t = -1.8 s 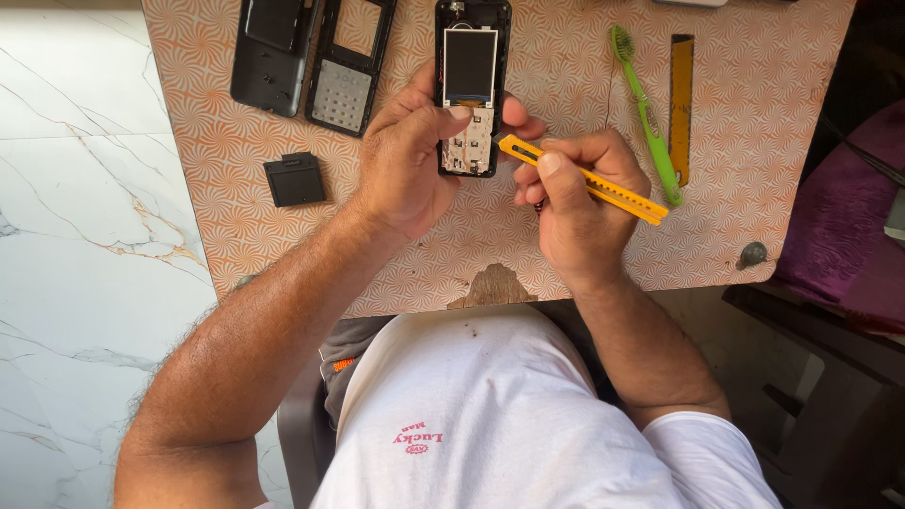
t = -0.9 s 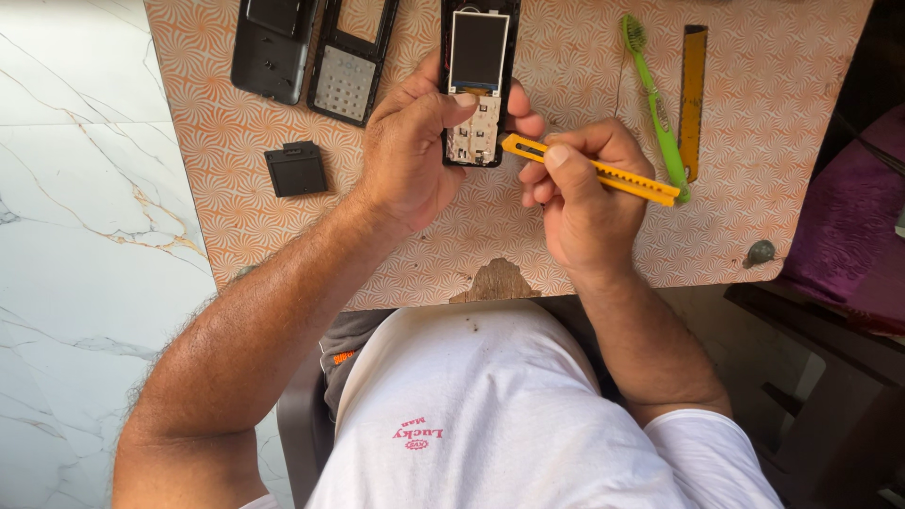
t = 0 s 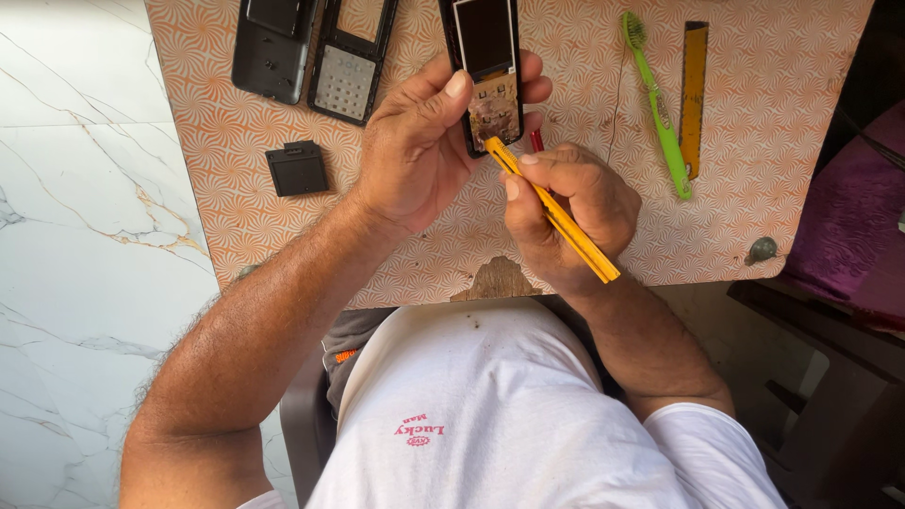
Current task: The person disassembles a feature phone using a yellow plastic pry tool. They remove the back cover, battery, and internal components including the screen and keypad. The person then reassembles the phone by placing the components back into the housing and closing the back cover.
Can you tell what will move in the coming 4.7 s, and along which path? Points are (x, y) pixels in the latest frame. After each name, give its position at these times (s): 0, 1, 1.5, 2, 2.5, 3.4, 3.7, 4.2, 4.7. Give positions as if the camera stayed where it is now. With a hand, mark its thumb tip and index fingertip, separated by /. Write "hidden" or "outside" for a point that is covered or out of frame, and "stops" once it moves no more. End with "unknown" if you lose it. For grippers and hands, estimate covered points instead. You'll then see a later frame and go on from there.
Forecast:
black opened feature phone: (488, 65) (484, 65) (480, 63) (484, 58) (482, 64) (477, 50) (483, 44) (479, 55) (467, 40)
yellow utility knife: (553, 209) (523, 226) (555, 222) (557, 217) (544, 223) (559, 227) (601, 181) (621, 151) (629, 104)
left hand: (459, 76)/(508, 47) (480, 101)/(489, 46) (475, 97)/(487, 36) (475, 97)/(491, 42) (482, 105)/(488, 46) (459, 72)/(488, 30) (454, 54)/(497, 29) (446, 50)/(489, 46) (429, 36)/(469, 31)
right hand: (516, 174)/(532, 163) (490, 183)/(501, 183) (517, 186)/(536, 177) (520, 183)/(537, 174) (508, 186)/(524, 179) (521, 193)/(544, 179) (565, 151)/(577, 139) (603, 142)/(598, 125) (556, 174)/(576, 145)

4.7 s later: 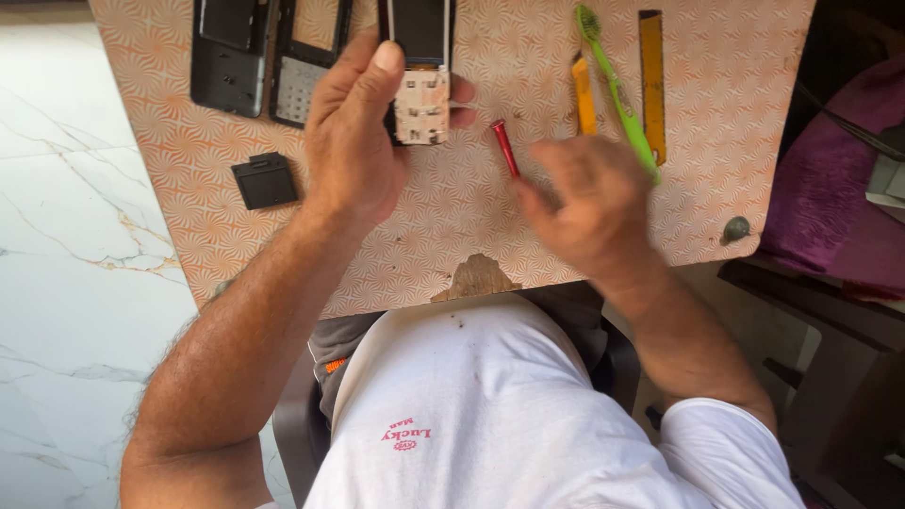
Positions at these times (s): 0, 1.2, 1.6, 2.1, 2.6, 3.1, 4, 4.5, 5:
black opened feature phone: (420, 54) (432, 64) (444, 70) (457, 86) (469, 88) (465, 84) (462, 81) (470, 91) (463, 85)
yellow utility knife: (584, 105) (631, 80) (651, 95) (644, 99) stops
red precision screwdriver: (508, 156) (642, 55) (653, 52) (626, 68) stops
green toothbrush: (617, 93) (652, 13) (666, 9) (674, 77) stops
flat dark yellow blade case: (652, 88) (666, 32) (681, 27) (666, 94) stops
left hand: (383, 51)/(422, 45) (418, 63)/(436, 62) (414, 73)/(448, 55) (442, 91)/(462, 59) (460, 94)/(475, 59) (452, 142)/(476, 59) (437, 80)/(475, 58) (449, 143)/(478, 53) (406, 63)/(476, 60)
right hand: (522, 176)/(537, 147) (612, 72)/(647, 51) (619, 77)/(644, 59) (482, 101)/(493, 64) (491, 100)/(503, 75) (475, 116)/(505, 24) (473, 158)/(504, 139) (481, 117)/(503, 39) (470, 166)/(497, 149)

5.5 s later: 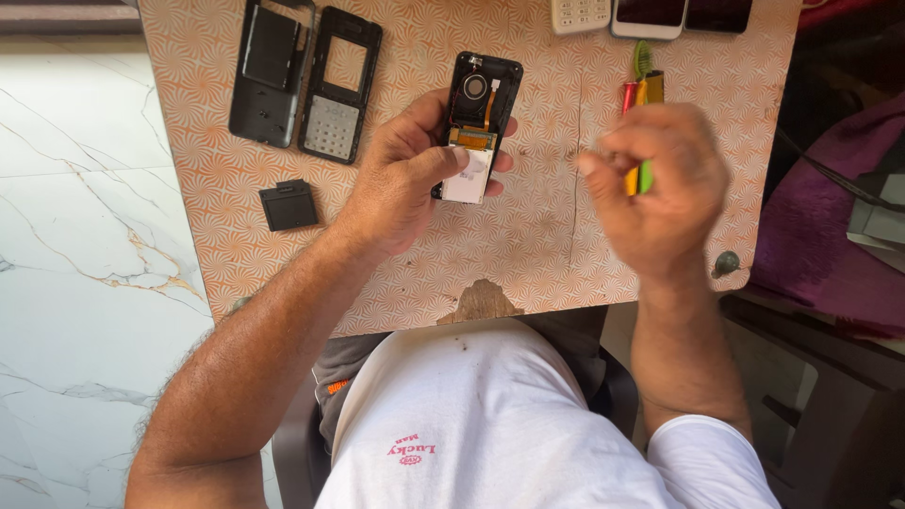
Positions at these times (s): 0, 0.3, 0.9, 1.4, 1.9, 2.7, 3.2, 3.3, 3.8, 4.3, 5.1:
black opened feature phone: (477, 126) (465, 125) (482, 132) (473, 139) (476, 139) (459, 127) (465, 124) (465, 127) (466, 143) (469, 144) (489, 159)
yellow utility knife: (635, 141) (635, 141) (635, 141) (635, 141) (644, 145) (589, 125) (723, 117) (735, 117) (572, 143) (583, 142) (618, 143)
red precision screwdriver: (629, 99) (629, 99) (629, 99) (629, 99) (629, 99) (588, 92) (677, 114) (679, 114) (728, 144) stops
left hand: (461, 160)/(487, 97) (457, 146)/(480, 97) (480, 139)/(498, 112) (471, 150)/(490, 111) (468, 153)/(492, 111) (458, 142)/(478, 95) (461, 139)/(483, 99) (459, 143)/(483, 99) (458, 157)/(483, 115) (463, 154)/(486, 116) (484, 151)/(507, 138)
right hand: (577, 154)/(607, 145) (688, 139)/(708, 131) (704, 147)/(711, 130) (637, 160)/(655, 136) (631, 170)/(653, 145) (561, 130)/(582, 93) (681, 137)/(700, 109) (688, 133)/(699, 113) (574, 157)/(559, 140) (587, 147)/(564, 149) (581, 139)/(588, 118)

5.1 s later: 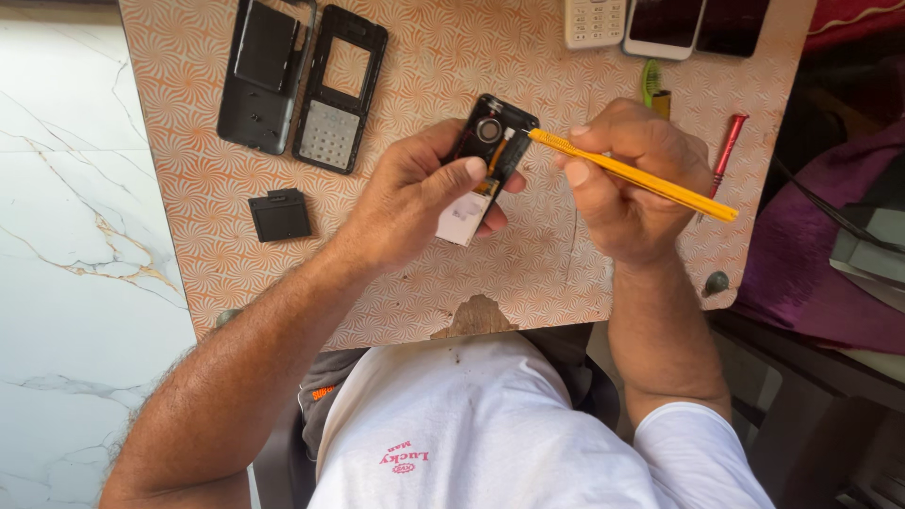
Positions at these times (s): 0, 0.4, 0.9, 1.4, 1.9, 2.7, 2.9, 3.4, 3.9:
black opened feature phone: (484, 167) (485, 167) (485, 167) (484, 172) (486, 173) (477, 151) stops
yellow utility knife: (633, 175) (630, 158) (637, 139) (636, 146) (640, 128) (571, 186) (573, 178) (570, 175) (566, 176)
left hand: (480, 160)/(502, 145) (486, 158)/(507, 151) (484, 159)/(506, 150) (484, 163)/(504, 154) (486, 163)/(506, 157) (476, 147)/(496, 127) stops
right hand: (583, 156)/(592, 135) (574, 143)/(579, 128) (592, 135)/(587, 120) (586, 136)/(581, 126) (592, 124)/(587, 118) (543, 167)/(555, 151) (547, 163)/(555, 151) (549, 165)/(556, 150) (546, 170)/(552, 151)

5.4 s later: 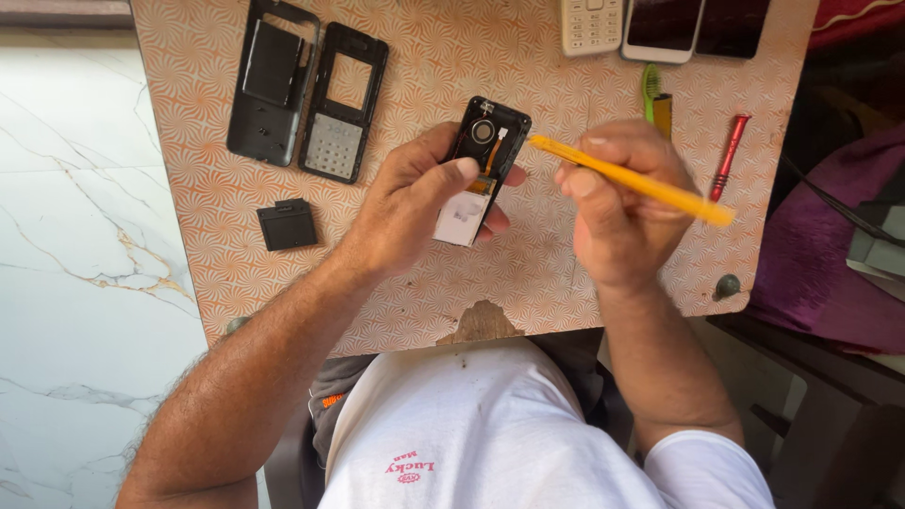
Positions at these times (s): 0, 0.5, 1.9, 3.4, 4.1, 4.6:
black opened feature phone: (478, 170) (484, 177) (481, 181) (479, 188) (480, 181) (480, 181)
yellow utility knife: (631, 180) (634, 169) (614, 160) (611, 146) (620, 160) (609, 176)
left hand: (467, 164)/(498, 140) (468, 175)/(510, 156) (468, 175)/(502, 169) stops
right hand: (581, 174)/(598, 157) (580, 160)/(603, 143) (574, 158)/(577, 144) (584, 147)/(581, 133) (579, 157)/(586, 145) (562, 170)/(570, 152)

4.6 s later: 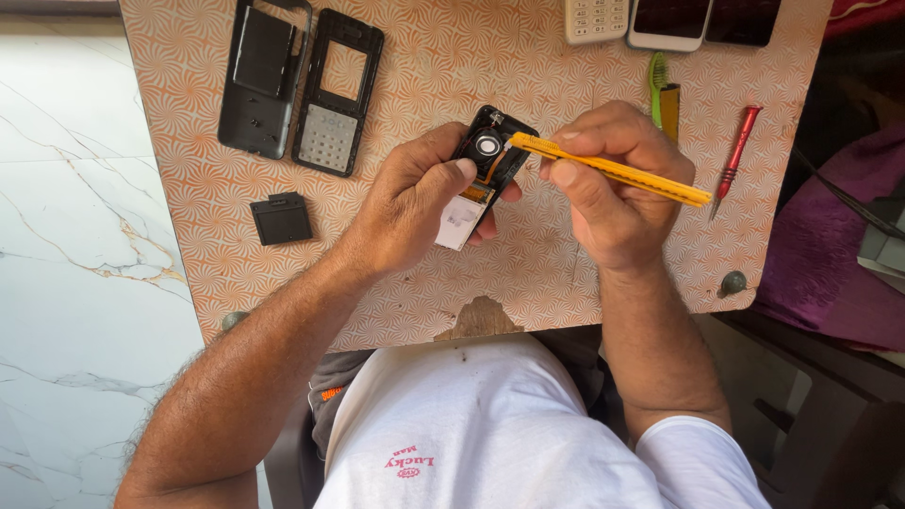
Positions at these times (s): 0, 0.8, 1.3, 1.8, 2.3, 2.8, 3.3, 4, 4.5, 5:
black opened feature phone: (478, 175) (476, 173) (478, 171) (482, 176) (482, 178) (501, 165) (495, 166) (501, 193) (502, 185) (501, 179)
yellow utility knife: (609, 170) (585, 208) (614, 194) (616, 173) (647, 153) (615, 208) (606, 237) stops
left hand: (461, 167)/(498, 161) (456, 139)/(494, 171) (461, 146)/(498, 154) (457, 172)/(505, 152) (458, 169)/(500, 154) (475, 151)/(493, 140) (465, 147)/(483, 160) (486, 164)/(487, 185) (479, 155)/(502, 170) (469, 138)/(511, 160)
right hand: (561, 164)/(569, 145) (537, 202)/(543, 189) (566, 180)/(579, 166) (567, 154)/(591, 144) (610, 143)/(626, 118) (591, 199)/(587, 184) (547, 193)/(570, 160) (556, 168)/(548, 149) (559, 168)/(555, 124) (557, 185)/(591, 141)

